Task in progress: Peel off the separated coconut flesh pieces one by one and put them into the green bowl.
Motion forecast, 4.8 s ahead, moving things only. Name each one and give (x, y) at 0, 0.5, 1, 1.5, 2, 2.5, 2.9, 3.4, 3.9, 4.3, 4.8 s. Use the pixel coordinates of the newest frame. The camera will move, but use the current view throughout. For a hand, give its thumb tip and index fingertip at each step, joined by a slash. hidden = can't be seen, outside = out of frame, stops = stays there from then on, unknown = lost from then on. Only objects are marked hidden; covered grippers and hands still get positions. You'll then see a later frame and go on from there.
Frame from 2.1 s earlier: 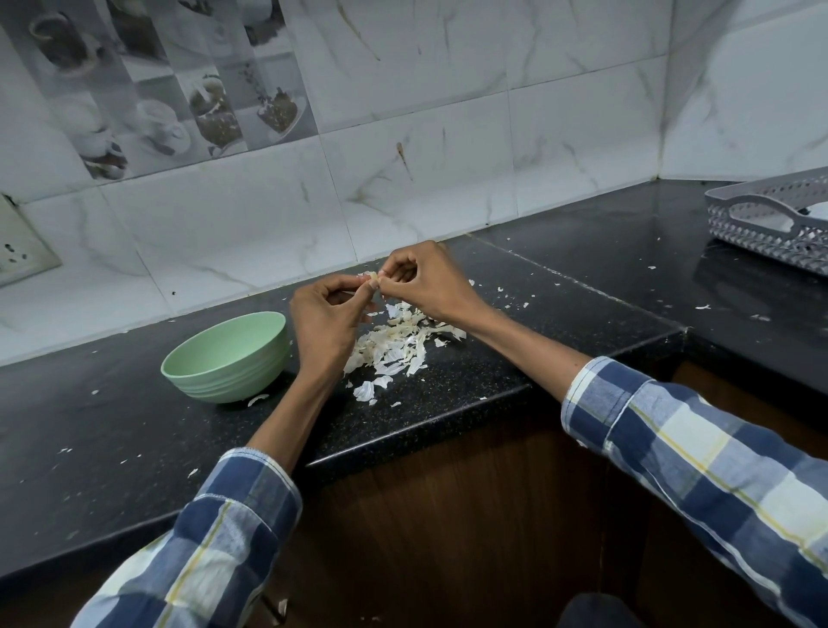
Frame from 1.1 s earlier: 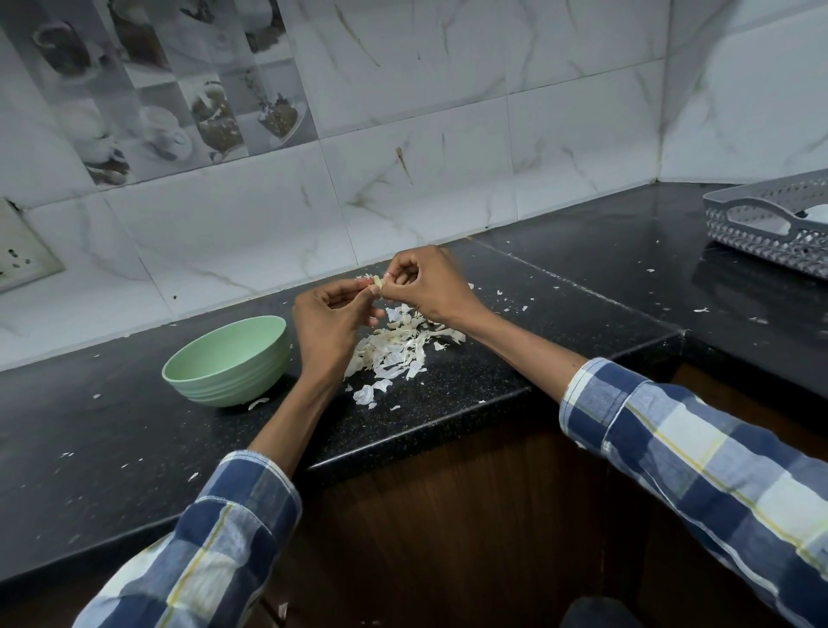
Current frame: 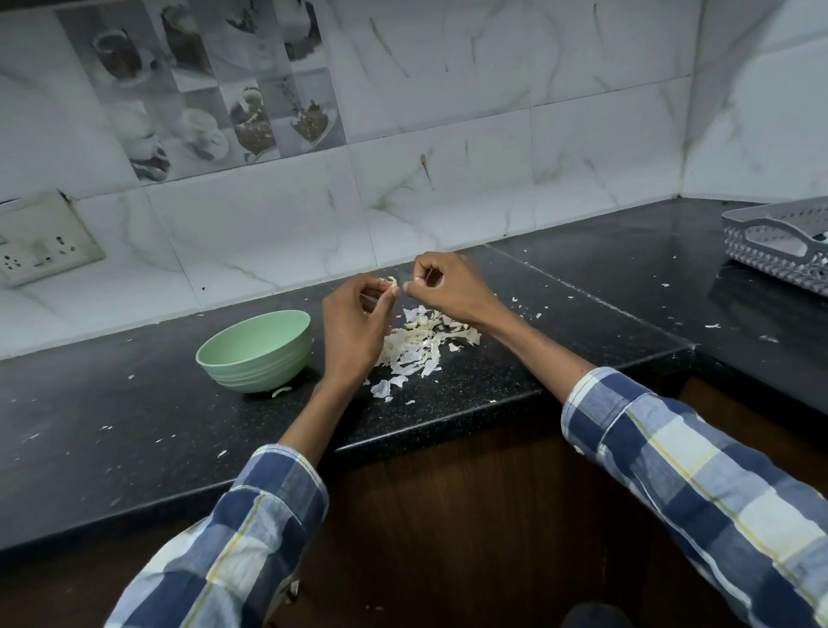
small pale garlic clove: (392, 284) (277, 298) hidden hidden hidden hidden hidden hidden hidden hidden hidden
left hand: (396, 285)/(388, 289) (269, 299)/(270, 293) (314, 299)/(328, 291) (404, 318)/(406, 316) (414, 305)/(414, 292) (443, 310)/(433, 302) (428, 290)/(422, 310) (416, 288)/(415, 293) (418, 292)/(416, 298) (418, 292)/(416, 302) (416, 294)/(415, 306)
right hand: (407, 285)/(420, 292) (405, 286)/(411, 309) (419, 295)/(427, 299) (448, 309)/(449, 298) (443, 282)/(443, 284) (449, 301)/(452, 296) (473, 295)/(477, 294) (455, 277)/(457, 277) (472, 322)/(471, 317) (473, 319)/(474, 319) (476, 317)/(479, 318)

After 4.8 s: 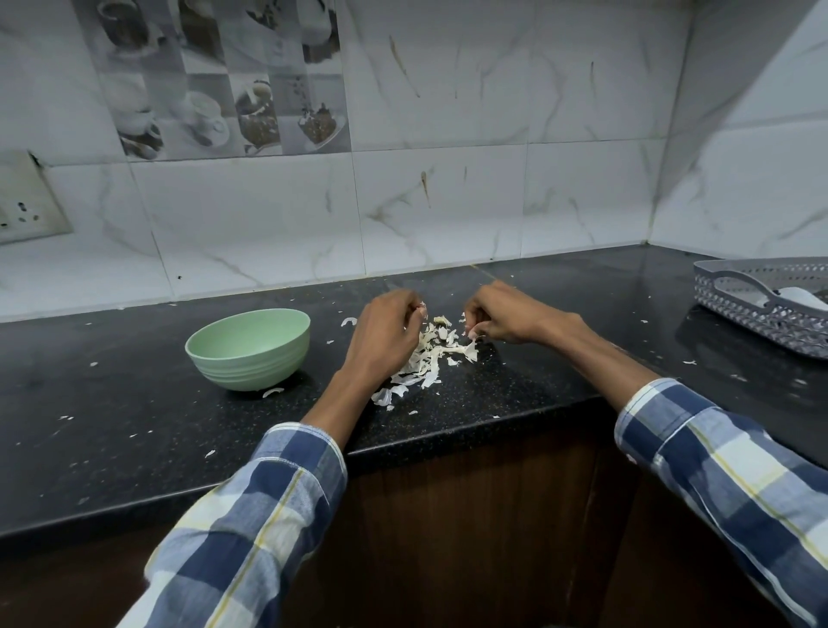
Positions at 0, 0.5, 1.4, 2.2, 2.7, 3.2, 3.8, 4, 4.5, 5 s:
left hand: (421, 305)/(418, 317) (421, 307)/(418, 317) (408, 294)/(407, 295) (409, 295)/(405, 297) (405, 298)/(403, 300) (412, 293)/(413, 302) (422, 285)/(412, 286) (414, 281)/(404, 287) (408, 284)/(405, 290) (412, 294)/(407, 303)
right hand: (473, 335)/(477, 335) (486, 329)/(479, 335) (413, 302)/(416, 292) (411, 303)/(413, 295) (413, 297)/(412, 290) (417, 286)/(418, 281) (416, 295)/(417, 288) stops

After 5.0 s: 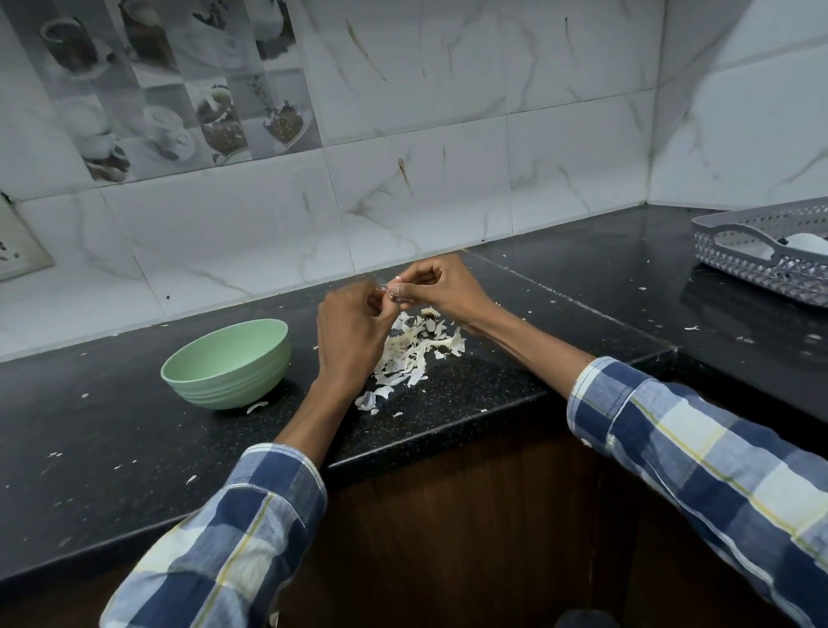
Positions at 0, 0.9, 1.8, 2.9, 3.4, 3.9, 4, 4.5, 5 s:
small pale garlic clove: (393, 289) (388, 285) (387, 293) (394, 289) (404, 273) (398, 281) (394, 284) (393, 282) (391, 292)
left hand: (390, 290)/(386, 300) (384, 285)/(381, 295) (370, 286)/(374, 305) (382, 286)/(391, 298) (407, 301)/(397, 305) (386, 287)/(381, 292) (386, 278)/(383, 289) (386, 285)/(385, 285) (391, 293)/(392, 298)
right hand: (396, 291)/(397, 286) (394, 292)/(389, 288) (391, 298)/(393, 289) (402, 287)/(394, 287) (410, 276)/(405, 274) (406, 292)/(403, 278) (402, 293)/(401, 281) (397, 286)/(402, 281) (394, 294)/(399, 291)

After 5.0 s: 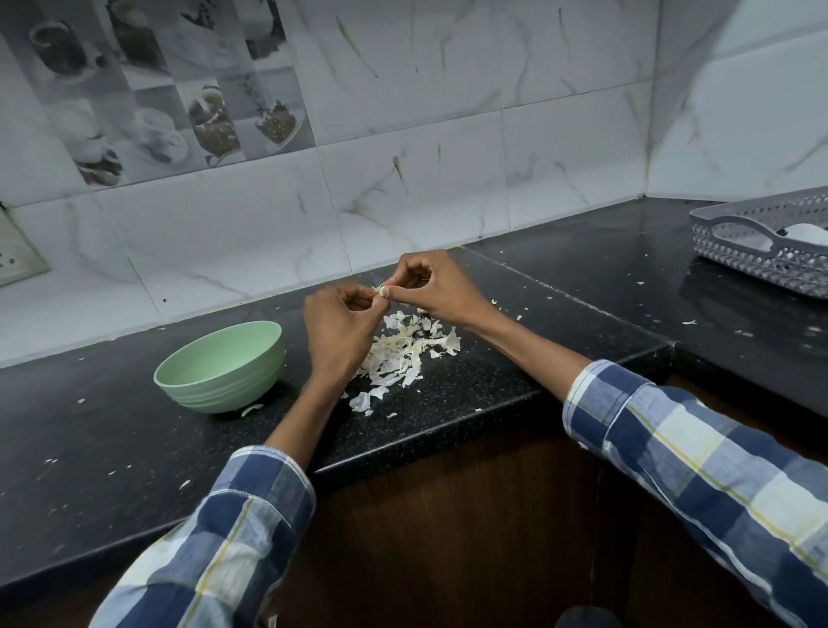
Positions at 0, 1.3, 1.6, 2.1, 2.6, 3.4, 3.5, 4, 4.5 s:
left hand: (385, 292)/(385, 298) (372, 284)/(369, 297) (378, 282)/(375, 308) (375, 280)/(376, 283) (377, 284)/(377, 290) (378, 288)/(378, 297) (380, 291)/(379, 298) (374, 277)/(372, 291) (377, 293)/(372, 286)

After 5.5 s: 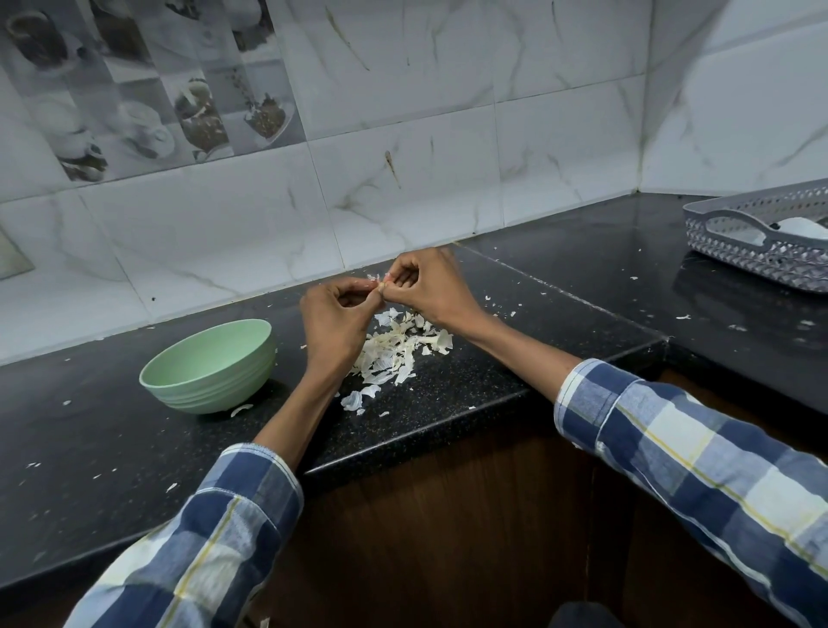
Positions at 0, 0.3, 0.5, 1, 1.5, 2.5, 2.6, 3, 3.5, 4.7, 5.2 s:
small pale garlic clove: hidden hidden hidden hidden hidden hidden hidden hidden hidden (416, 322) (395, 299)
left hand: (383, 289)/(379, 285) (378, 286)/(371, 278) (384, 288)/(375, 279) (377, 286)/(371, 277) (370, 286)/(369, 279) (257, 303)/(274, 295) (244, 317)/(262, 309) (242, 319)/(263, 306) (342, 314)/(351, 307) (355, 312)/(365, 316) (365, 305)/(365, 303)
right hand: (383, 291)/(388, 287) (380, 286)/(388, 284) (382, 285)/(388, 282) (385, 281)/(390, 281) (398, 256)/(396, 266) (397, 303)/(410, 308) (412, 319)/(412, 312) (433, 309)/(417, 306) (396, 300)/(397, 296) (417, 329)/(416, 325) (397, 297)/(396, 298)

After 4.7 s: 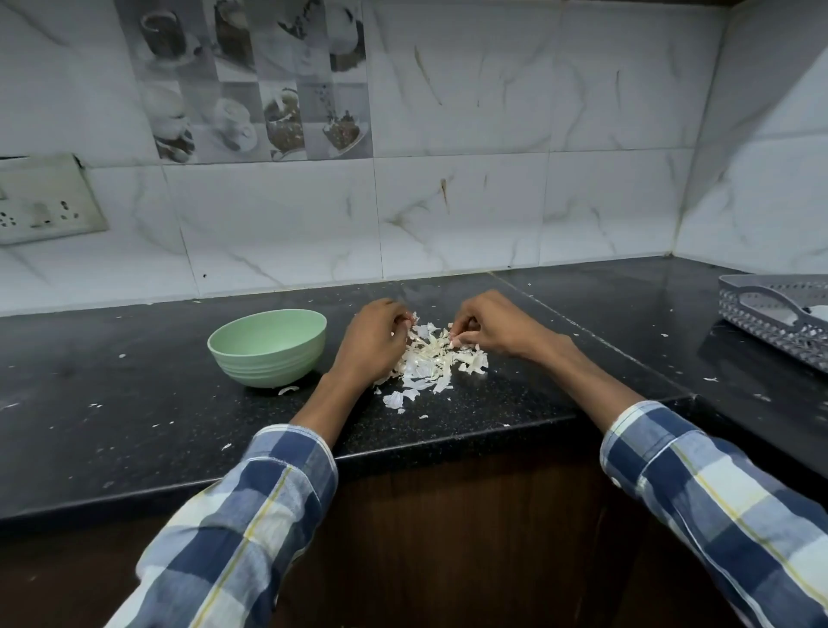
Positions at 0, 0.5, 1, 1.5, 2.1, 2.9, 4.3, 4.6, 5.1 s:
small pale garlic clove: (454, 339) (440, 314) (404, 302) (404, 303) (406, 304) (412, 299) (401, 296) stops
left hand: (402, 320)/(409, 325) (413, 315)/(412, 314) (402, 296)/(398, 303) (401, 300)/(397, 302) (403, 302)/(404, 309) (410, 293)/(397, 299) (397, 295)/(400, 305) (395, 292)/(401, 303) (392, 286)/(391, 302)
right hand: (454, 346)/(454, 342) (441, 314)/(441, 314) (410, 305)/(411, 296) (408, 308)/(412, 298) (409, 308)/(411, 299) (411, 301)/(411, 296) (404, 304)/(404, 298) stops

